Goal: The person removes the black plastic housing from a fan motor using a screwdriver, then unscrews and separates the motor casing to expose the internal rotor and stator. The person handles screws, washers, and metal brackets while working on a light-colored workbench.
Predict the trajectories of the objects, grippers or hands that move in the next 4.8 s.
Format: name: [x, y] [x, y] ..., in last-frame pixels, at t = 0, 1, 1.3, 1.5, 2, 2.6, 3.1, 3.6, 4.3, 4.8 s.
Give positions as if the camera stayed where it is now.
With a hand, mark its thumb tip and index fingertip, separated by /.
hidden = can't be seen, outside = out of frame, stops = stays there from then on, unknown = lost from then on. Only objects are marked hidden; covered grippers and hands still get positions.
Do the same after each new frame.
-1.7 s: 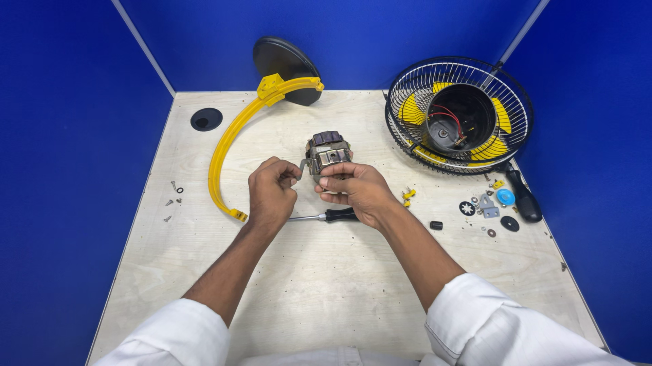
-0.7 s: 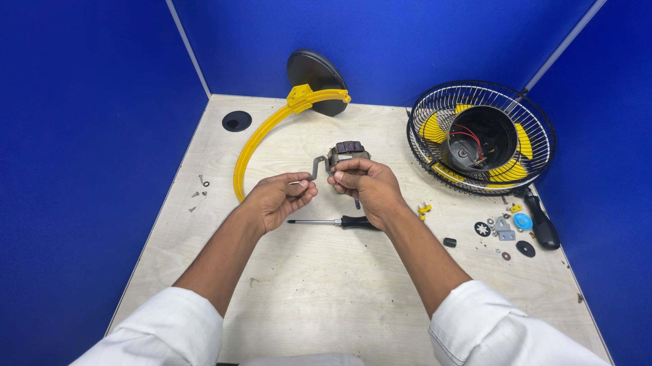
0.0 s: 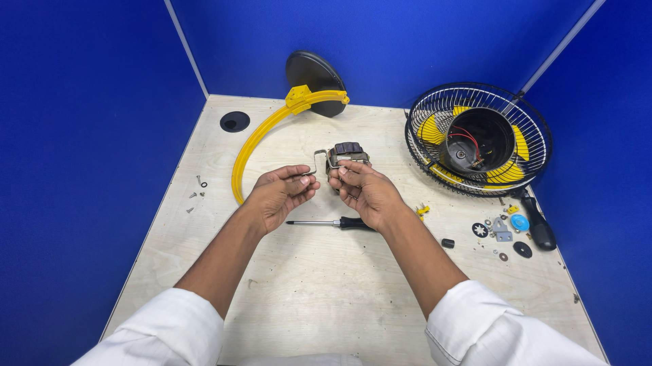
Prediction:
bent metal bracket: [321, 154] [331, 153] [348, 157] [357, 156] [331, 144] [265, 134] [214, 147] [207, 150] [201, 150] [207, 151]
left hand: [307, 179]/[310, 171] [323, 176]/[322, 171] [333, 167]/[335, 162] [341, 163]/[343, 157] [315, 163]/[317, 157] [253, 155]/[252, 149] [211, 158]/[210, 157] [190, 171]/[199, 159] [195, 168]/[191, 165] [352, 163]/[330, 138]
right hand: [342, 170]/[339, 163] [352, 170]/[351, 161] [363, 167]/[363, 158] [372, 166]/[373, 161] [348, 169]/[349, 160] [325, 188]/[326, 184] [318, 201]/[321, 199] [318, 197]/[321, 198] [327, 193]/[326, 191] [385, 221]/[386, 203]

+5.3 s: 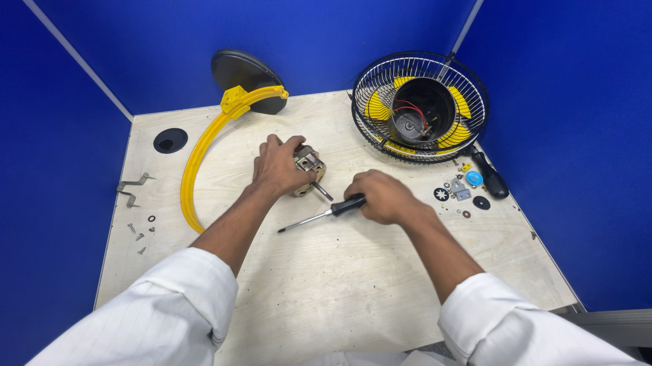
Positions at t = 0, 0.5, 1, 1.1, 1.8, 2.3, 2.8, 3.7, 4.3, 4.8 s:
metal fan motor: [305, 169] [277, 185] [278, 188] [279, 188] [275, 192] [273, 192] [273, 197] [268, 204] stops
black-handled Phillips screwdriver: [335, 208] [361, 188] [339, 196] [339, 196] [336, 198] stops
left hand: [314, 181]/[299, 146] [293, 191]/[272, 163] [293, 195]/[274, 167] [294, 195]/[275, 167] [288, 200]/[269, 168] [288, 203]/[269, 169] [288, 205]/[266, 176] [287, 209]/[257, 184] stops
right hand: [367, 209]/[349, 199] [380, 206]/[372, 189] [357, 208]/[351, 199] [358, 206]/[350, 198] [348, 206]/[341, 210] [347, 204]/[348, 191] [378, 179]/[362, 195] [356, 203]/[356, 201] [356, 201]/[359, 188] [358, 203]/[364, 194]

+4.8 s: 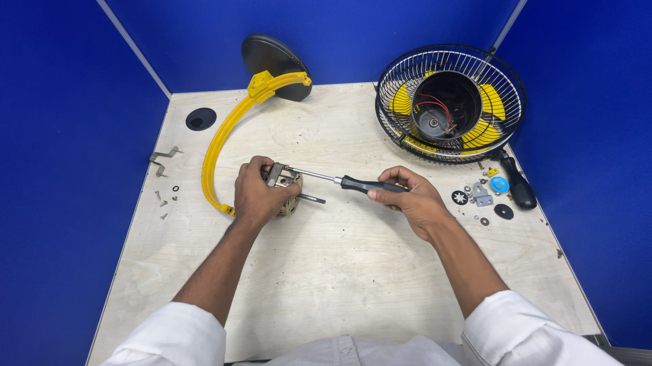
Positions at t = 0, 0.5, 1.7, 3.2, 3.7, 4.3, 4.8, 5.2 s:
left hand: [300, 190]/[271, 166] [299, 190]/[271, 168] [299, 190]/[272, 169] [270, 166]/[270, 173] [269, 165]/[272, 169] [270, 167]/[274, 170] [261, 156]/[262, 161] [285, 164]/[289, 165]
right hand: [370, 193]/[378, 185] [367, 195]/[370, 193] [356, 206]/[361, 189] [373, 174]/[369, 191] [363, 199]/[365, 186] [364, 200]/[366, 190] [366, 208]/[369, 191] [368, 210]/[371, 194]

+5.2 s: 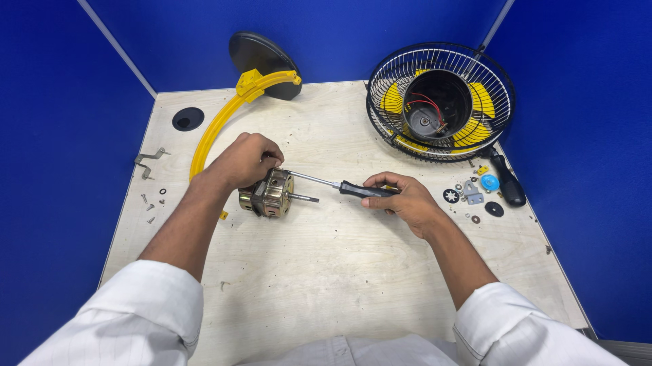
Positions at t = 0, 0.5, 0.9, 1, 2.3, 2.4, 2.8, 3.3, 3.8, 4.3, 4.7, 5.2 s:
black-handled Phillips screwdriver: [345, 187] [350, 188] [348, 187] [335, 186] [364, 165] [355, 169] [350, 175] [352, 192] stops
motor casing screw: hidden [288, 172] [291, 148] [293, 152] hidden hidden hidden [327, 164] stops
small yellow plastic clips: hidden hidden hidden [393, 176] [393, 176] [393, 176] [393, 176] [402, 186] [420, 187] [447, 188] stops
left hand: [276, 161]/[280, 163] [277, 164]/[287, 170] [293, 153]/[302, 151] [301, 159]/[310, 155] [323, 153]/[328, 154] [321, 159]/[323, 157] [342, 178]/[346, 171] [359, 183]/[369, 181] [370, 174]/[379, 175] [345, 177]/[354, 170] [342, 184]/[348, 174] [333, 168]/[338, 160]
right hand: [360, 207]/[363, 191] [365, 206]/[367, 190] [360, 203]/[364, 191] [347, 206]/[353, 191] [356, 196]/[368, 183] [350, 195]/[363, 181] [353, 186]/[363, 185] [398, 191]/[395, 182] [420, 185]/[419, 173] [391, 180]/[385, 177] [427, 180]/[419, 171] [394, 172]/[393, 168]

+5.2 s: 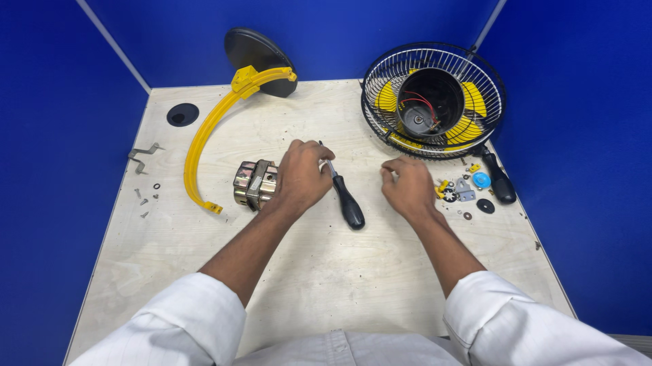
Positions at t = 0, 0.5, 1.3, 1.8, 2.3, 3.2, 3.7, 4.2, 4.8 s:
metal fan motor: [256, 185] [256, 185] [264, 192] [264, 198] [252, 184] [262, 196] [273, 180] [271, 187] [274, 188]
black-handled Phillips screwdriver: [339, 186] [339, 186] [339, 190] [341, 185] [346, 180] [328, 174] [336, 177] [335, 193] [339, 200]
left hand: [325, 168]/[330, 160] [308, 166]/[314, 156] [283, 161]/[253, 147] [281, 191]/[266, 182] [319, 165]/[315, 159] [283, 191]/[263, 179] [285, 185]/[267, 157] [285, 198]/[259, 163] [288, 203]/[268, 166]
right hand: [386, 172]/[385, 168] [397, 183]/[393, 178] [331, 220]/[359, 204] [348, 213]/[357, 203] [345, 212]/[357, 197] [343, 189]/[342, 189] [357, 195]/[354, 194] [360, 207]/[351, 199] [353, 211]/[351, 201]

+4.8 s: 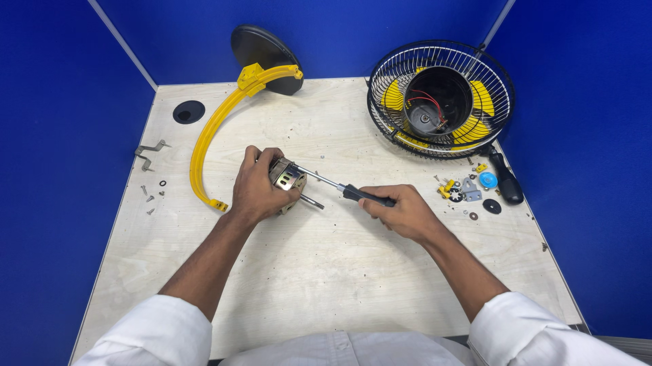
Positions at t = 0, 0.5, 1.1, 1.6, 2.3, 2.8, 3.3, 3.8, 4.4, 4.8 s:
black-handled Phillips screwdriver: [349, 192] [355, 179] [353, 183] [354, 178] stops
left hand: [297, 197]/[279, 159] [301, 196]/[278, 158] [299, 198]/[276, 161] [273, 162]/[280, 163] stops
right hand: [362, 206]/[360, 196] [404, 165]/[385, 180] [379, 181]/[378, 187] [387, 181]/[388, 166] [393, 167]/[385, 176] [379, 186]/[382, 168] [384, 182]/[388, 166] [387, 166]/[379, 178] [387, 166]/[379, 182] [382, 171]/[378, 174]

